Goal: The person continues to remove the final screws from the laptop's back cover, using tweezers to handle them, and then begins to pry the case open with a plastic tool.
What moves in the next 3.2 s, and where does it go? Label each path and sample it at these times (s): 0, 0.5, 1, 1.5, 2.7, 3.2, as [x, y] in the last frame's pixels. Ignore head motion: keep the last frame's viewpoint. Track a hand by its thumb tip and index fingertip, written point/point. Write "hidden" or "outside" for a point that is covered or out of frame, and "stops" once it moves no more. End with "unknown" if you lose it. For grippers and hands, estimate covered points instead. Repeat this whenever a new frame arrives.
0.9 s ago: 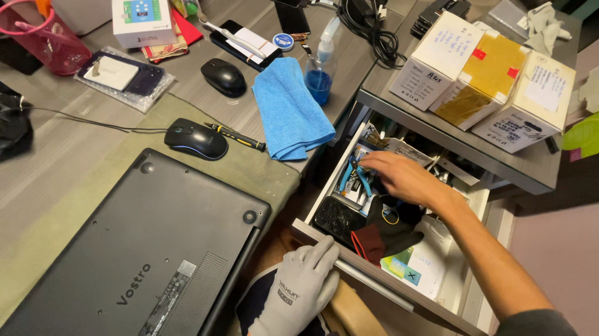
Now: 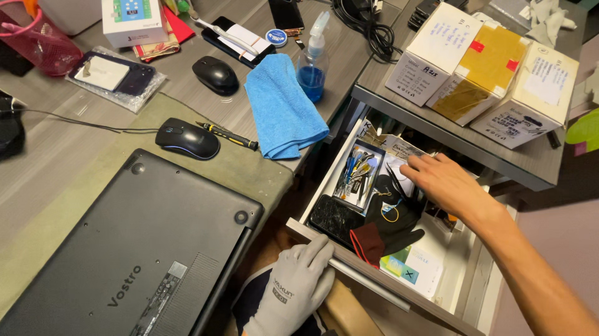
small orange-handled screwdriver: hidden hidden [389, 180] [399, 159] hidden hidden
left hand: [329, 268]/[331, 251] [328, 265]/[330, 251] [326, 266]/[329, 251] [329, 268]/[333, 247] [328, 267]/[332, 251] [325, 267]/[323, 264]
right hand: [430, 180]/[414, 181] [361, 178]/[356, 175] [396, 179]/[381, 174] [388, 157]/[383, 156] [362, 184]/[356, 187] [378, 156]/[381, 155]

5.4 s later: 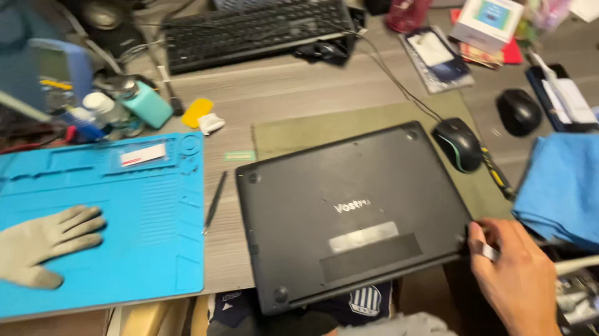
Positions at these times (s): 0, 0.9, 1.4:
black Vostro laptop: [354, 213] [361, 206] [370, 151]
flat metal pry tool: [486, 250] [526, 204] [544, 144]
left hand: [104, 235]/[123, 212] [257, 306]/[271, 283] [172, 155]/[186, 128]
right hand: [475, 235]/[470, 220] [486, 202]/[474, 192] [506, 141]/[513, 119]

